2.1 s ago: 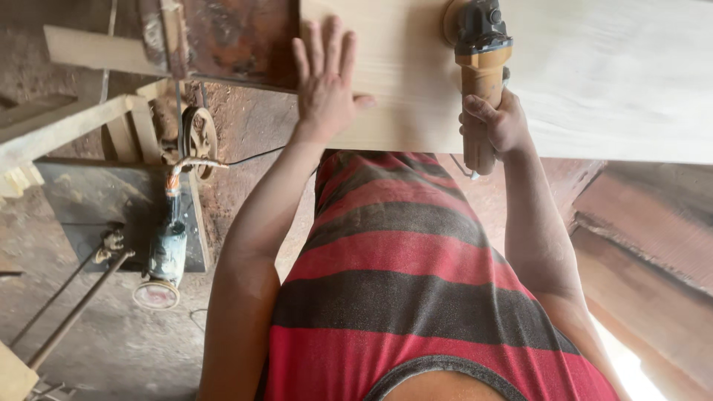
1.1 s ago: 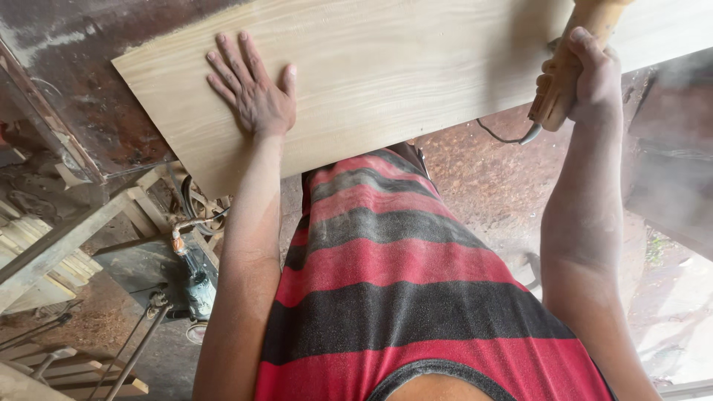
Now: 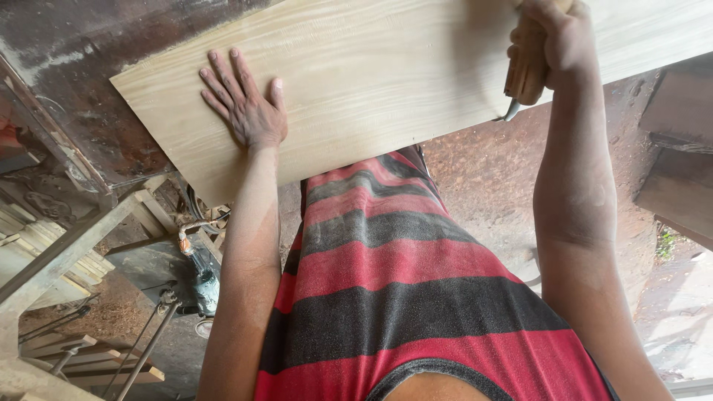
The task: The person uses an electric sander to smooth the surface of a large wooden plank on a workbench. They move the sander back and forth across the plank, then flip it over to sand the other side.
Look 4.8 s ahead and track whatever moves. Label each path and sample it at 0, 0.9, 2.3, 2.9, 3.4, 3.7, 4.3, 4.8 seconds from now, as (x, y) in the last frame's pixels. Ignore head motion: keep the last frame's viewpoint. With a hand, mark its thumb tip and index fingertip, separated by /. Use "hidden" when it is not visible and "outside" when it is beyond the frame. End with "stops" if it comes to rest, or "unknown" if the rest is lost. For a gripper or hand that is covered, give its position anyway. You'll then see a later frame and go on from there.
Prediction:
yellow and black electric sander: (537, 22) (595, 27) (628, 76) (510, 95) (586, 81) (414, 124) (222, 183) (204, 179)
left hand: (277, 77)/(231, 51) (280, 81)/(234, 54) (280, 77)/(234, 51) (265, 78)/(221, 55) (269, 90)/(236, 69) (268, 174)/(229, 151) (243, 204)/(194, 196) (240, 203)/(182, 186)
right hand: (527, 4)/(522, 11) (595, 4)/(583, 11) (630, 58)/(622, 57) (497, 123)/(505, 114) (573, 88)/(562, 84) (411, 151)/(412, 140) (236, 209)/(241, 188) (211, 208)/(226, 183)

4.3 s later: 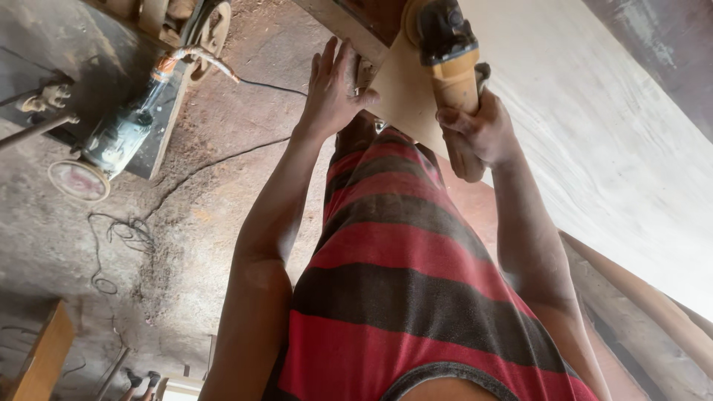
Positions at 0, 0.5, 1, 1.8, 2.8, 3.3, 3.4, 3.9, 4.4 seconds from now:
yellow and black electric sander: (455, 82) (459, 65) (483, 75) (547, 101) (676, 219) (690, 239) (698, 242) (655, 159) (547, 92)
left hand: (381, 99)/(342, 36) (384, 96)/(366, 22) (380, 100)/(372, 30) (469, 89)/(460, 20) (579, 136)/(594, 83) (557, 121)/(574, 65) (557, 116)/(571, 60) (549, 100)/(562, 43) unknown
right hand: (445, 116)/(452, 101) (443, 95)/(452, 85) (460, 95)/(464, 85) (531, 114)/(529, 111) (669, 219)/(655, 214) (699, 236)/(680, 229) (706, 238)/(684, 232) (646, 163)/(629, 157) (533, 99)/(527, 95)

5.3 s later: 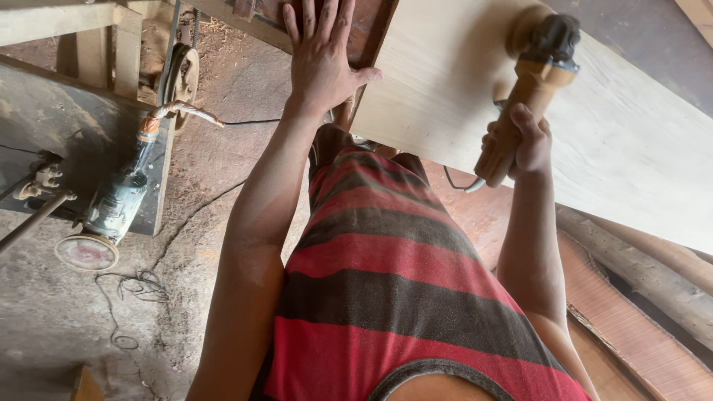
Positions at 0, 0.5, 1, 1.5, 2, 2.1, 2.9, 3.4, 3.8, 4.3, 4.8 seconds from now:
yellow and black electric sander: (534, 94) (460, 65) (539, 92) (534, 77) (558, 86) (585, 107) (523, 123) (411, 88) (469, 112) (550, 151) (566, 176)
left hand: (379, 73)/outside (369, 73)/(348, 4) (369, 69)/(346, 7) (364, 73)/(344, 11) (354, 73)/(332, 7) (351, 73)/(327, 3) (297, 41)/outside (291, 84)/(259, 31) (364, 90)/(341, 28) (432, 84)/(417, 29) (413, 53)/outside
right hand: (513, 109)/(506, 102) (448, 86)/(450, 83) (525, 108)/(520, 101) (516, 88)/(509, 86) (542, 97)/(535, 93) (569, 114)/(558, 111) (509, 135)/(502, 125) (397, 115)/(401, 99) (455, 127)/(456, 120) (541, 157)/(536, 156) (559, 176)/(549, 174)

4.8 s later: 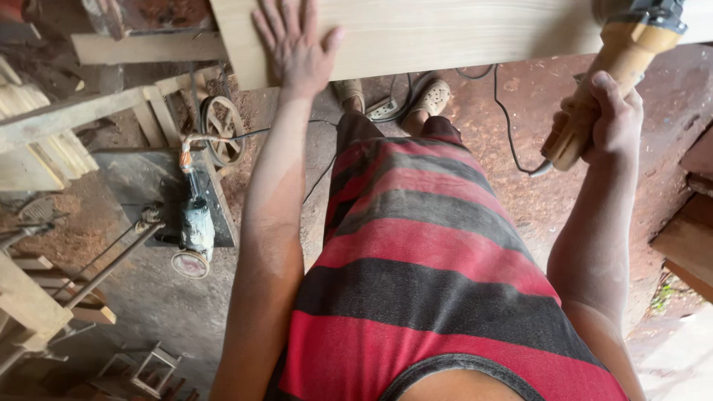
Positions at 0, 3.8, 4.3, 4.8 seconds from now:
yellow and black electric sander: (616, 70) (399, 138) (524, 146) (478, 145)
left hand: (339, 27)/outside outside outside (348, 13)/outside
right hand: (597, 77)/(592, 77) (387, 160)/(409, 152) (507, 152)/(504, 146) (461, 165)/(478, 163)

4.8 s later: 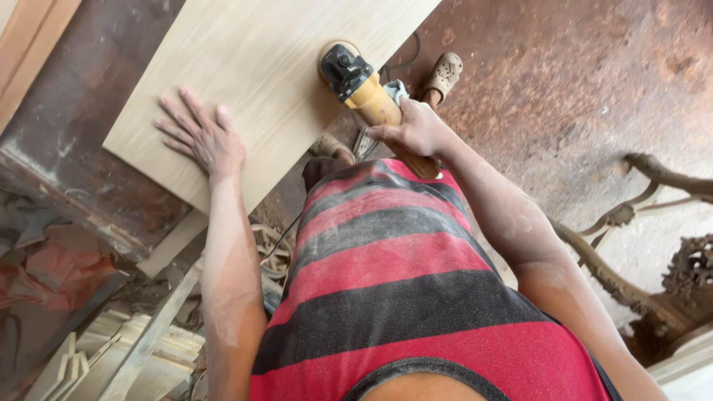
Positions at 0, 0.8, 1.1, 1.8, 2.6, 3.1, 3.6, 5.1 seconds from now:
yellow and black electric sander: (375, 106) outside (418, 28) (354, 102) (355, 103) (319, 120) (308, 162) (333, 6)
left hand: (220, 106)/(178, 90) (234, 160)/(201, 160) (220, 169)/(191, 172) (165, 201)/(148, 206) (159, 196)/(139, 204) unknown
right hand: (373, 132)/(394, 116) outside (414, 54)/(419, 48) (356, 125)/(358, 117) (355, 125)/(360, 114) (324, 145)/(328, 137) (315, 188)/(320, 163) (320, 17)/(325, 18)

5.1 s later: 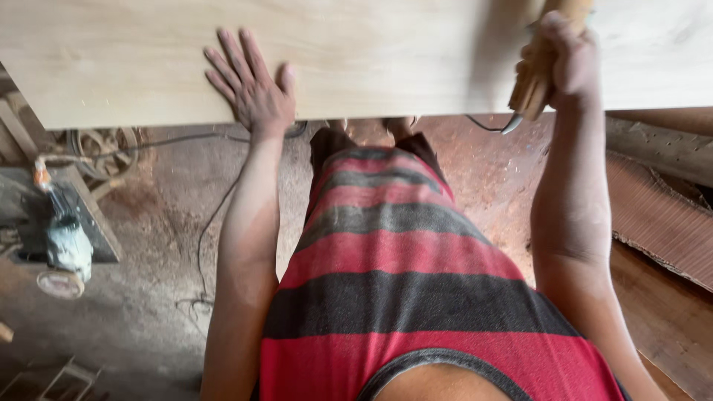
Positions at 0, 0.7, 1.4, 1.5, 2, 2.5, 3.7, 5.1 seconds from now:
yellow and black electric sander: (560, 30) (399, 71) (330, 73) (311, 66) (509, 21) (577, 62) (542, 253) (506, 218)
left hand: (287, 66)/(239, 36) (243, 65)/(195, 44) (259, 80)/(223, 48) (259, 79)/(224, 47) (255, 76)/(217, 49) (258, 63)/(231, 34) (367, 61)/(408, 42) (356, 63)/(386, 33)
right hand: (545, 27)/(537, 30) (390, 97)/(399, 91) (323, 101)/(337, 93) (307, 92)/(329, 81) (494, 36)/(496, 36) (561, 80)/(551, 63) (562, 252)/(552, 230) (516, 214)/(503, 198)

